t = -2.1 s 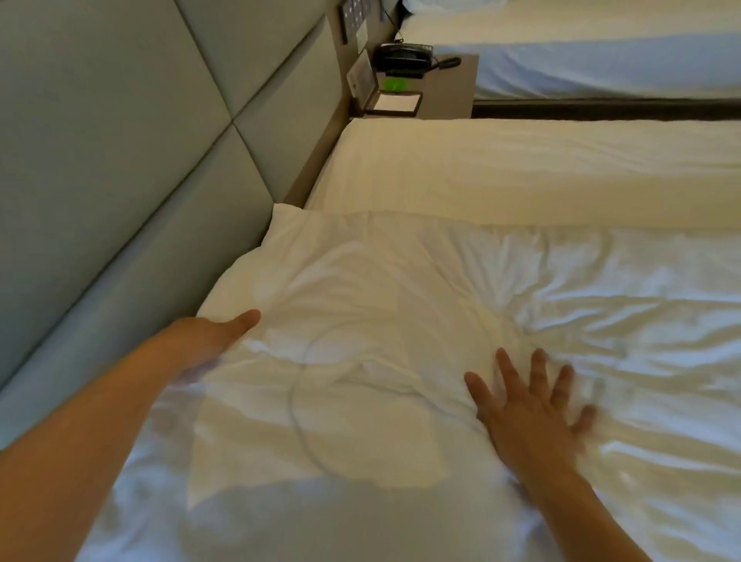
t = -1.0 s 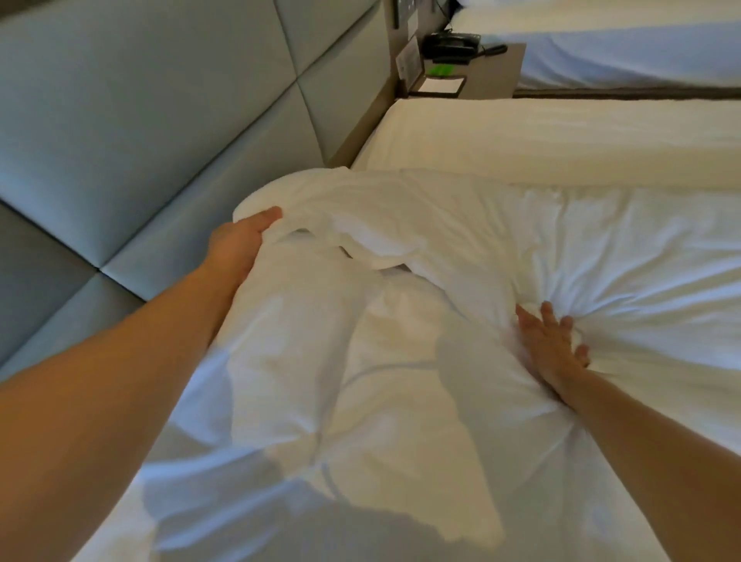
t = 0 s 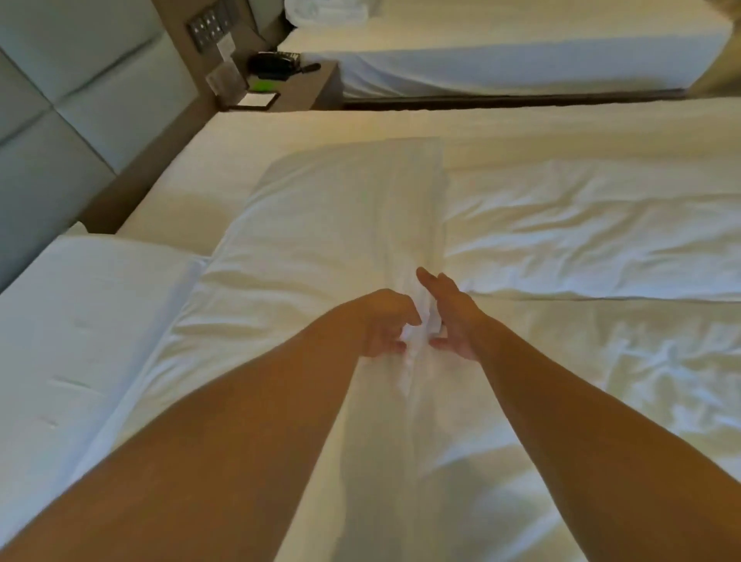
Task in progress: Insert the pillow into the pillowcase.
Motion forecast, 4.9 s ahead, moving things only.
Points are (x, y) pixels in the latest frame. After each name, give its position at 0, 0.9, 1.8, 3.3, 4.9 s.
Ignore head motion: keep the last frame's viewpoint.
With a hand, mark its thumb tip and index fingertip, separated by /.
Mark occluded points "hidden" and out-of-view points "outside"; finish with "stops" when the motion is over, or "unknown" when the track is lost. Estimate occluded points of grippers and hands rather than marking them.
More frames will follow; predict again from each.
white duvet: (463, 359) (394, 363) (485, 388) (617, 401) outside
left hand: (418, 332)/(421, 320) (248, 357)/(194, 335) (333, 336)/(324, 306) (617, 428)/(553, 382) outside
right hand: (415, 268)/(436, 275) (449, 224)/(454, 235) (424, 324)/(448, 291) outside/(738, 539) outside

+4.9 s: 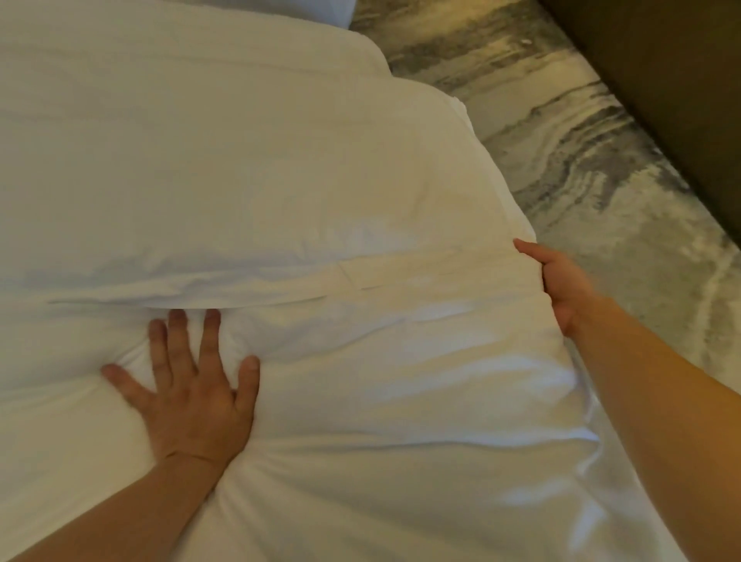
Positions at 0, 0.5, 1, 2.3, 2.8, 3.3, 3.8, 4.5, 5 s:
white duvet: (232, 313) (173, 316) (87, 355) hidden outside hidden hidden outside outside
left hand: (243, 357)/(201, 317) (241, 362)/(207, 317) (198, 390)/(220, 373) outside outside outside unknown

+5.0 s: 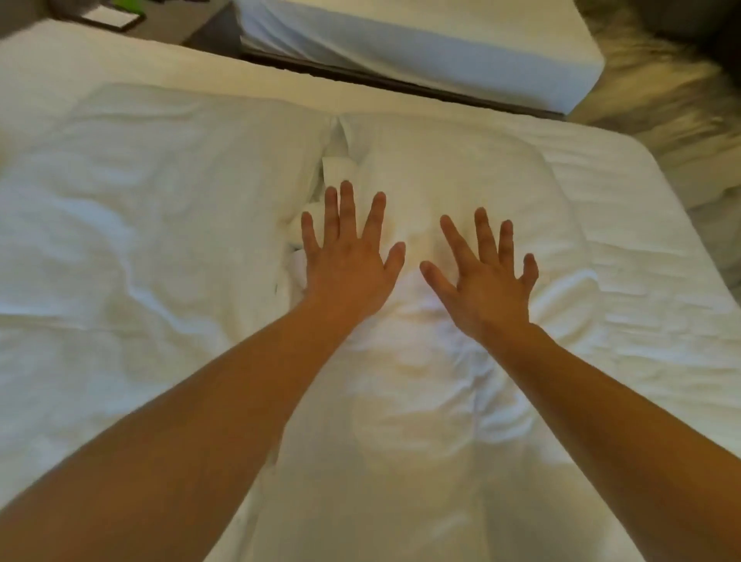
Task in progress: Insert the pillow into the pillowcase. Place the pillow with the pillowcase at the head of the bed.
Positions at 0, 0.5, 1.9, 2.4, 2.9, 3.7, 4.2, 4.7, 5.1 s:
white duvet: (313, 324) (350, 285) (406, 383) (424, 433) (193, 416) outside (74, 301) (100, 289) (129, 321)
left hand: (398, 244)/(373, 195) (374, 242)/(360, 211) (430, 326)/(389, 290) (524, 403)/(481, 361) (95, 269)/(221, 287) outside outside outside (113, 361)/(116, 320)
right hand: (428, 263)/(450, 218) (404, 235)/(420, 204) unknown

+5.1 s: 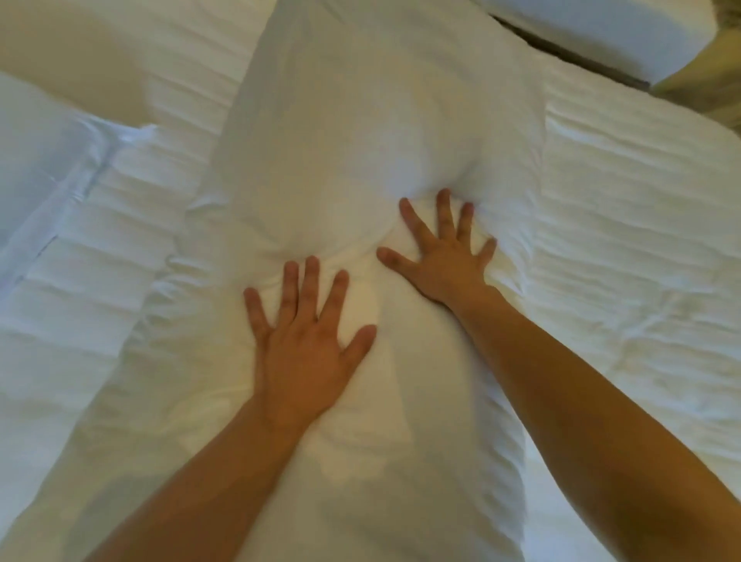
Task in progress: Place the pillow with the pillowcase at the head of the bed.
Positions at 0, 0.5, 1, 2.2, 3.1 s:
white duvet: (353, 290) (340, 335) (352, 309) (366, 279) hidden
left hand: (367, 330)/(338, 286) (481, 511)/(471, 416) (465, 516)/(442, 407) (287, 225)/(247, 227) unknown
right hand: (382, 251)/(406, 203) (406, 184)/(431, 144) (414, 185)/(433, 150) (461, 276)/(479, 294) unknown

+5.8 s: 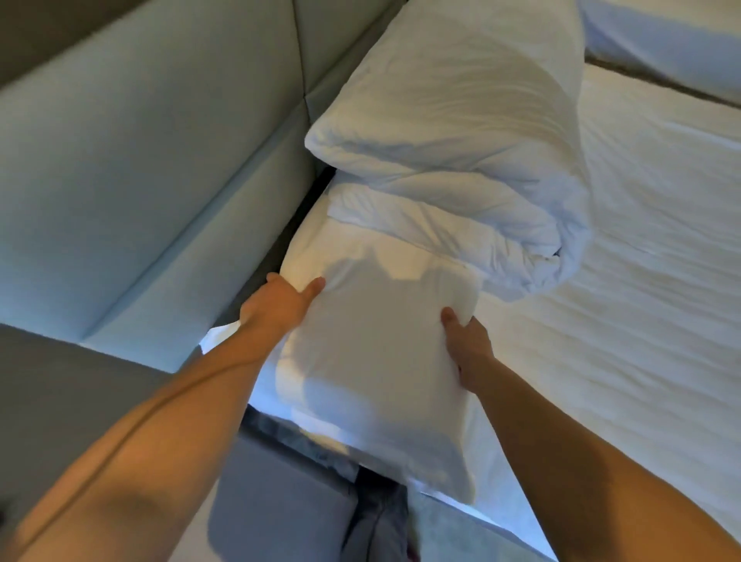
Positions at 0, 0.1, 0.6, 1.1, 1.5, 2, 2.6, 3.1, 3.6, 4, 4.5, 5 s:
white duvet: (463, 127) (463, 127) (463, 127) (463, 127) (463, 127) (463, 127) (443, 193) (431, 214) (422, 238) (389, 191) (397, 227) (421, 235)
white pillow in pillowcase: (376, 336) (376, 342) (363, 453) outside hidden outside (471, 73) (471, 73) (471, 73) (471, 73) (471, 73) (468, 40)
left hand: (321, 276)/(262, 274) (318, 278)/(255, 273) (273, 330)/(205, 371) unknown
right hand: (447, 306)/(452, 314) (456, 308)/(461, 323) (508, 390)/(505, 380) outside unknown

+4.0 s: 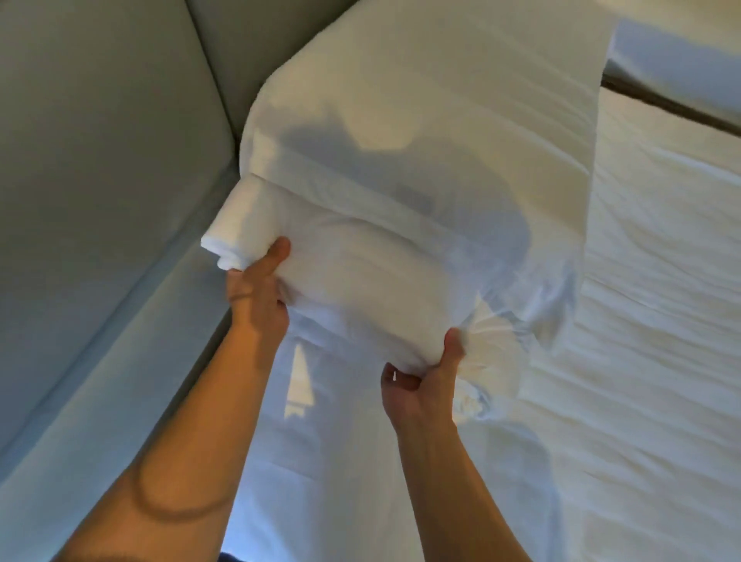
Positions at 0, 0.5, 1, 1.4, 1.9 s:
white duvet: (359, 278) (370, 320) (402, 337) stops
white pillow in pillowcase: (440, 133) (440, 133) (476, 73) (444, 80) (465, 103)
left hand: (292, 247)/(271, 238) (290, 281)/(289, 305) (312, 111)/(320, 184) (291, 155)/(294, 184) (253, 162)/(267, 204)
right hand: (444, 329)/(436, 334) (445, 356)/(419, 384) (551, 226)/(554, 244) (501, 191)/(533, 178) (513, 273)/(476, 301)

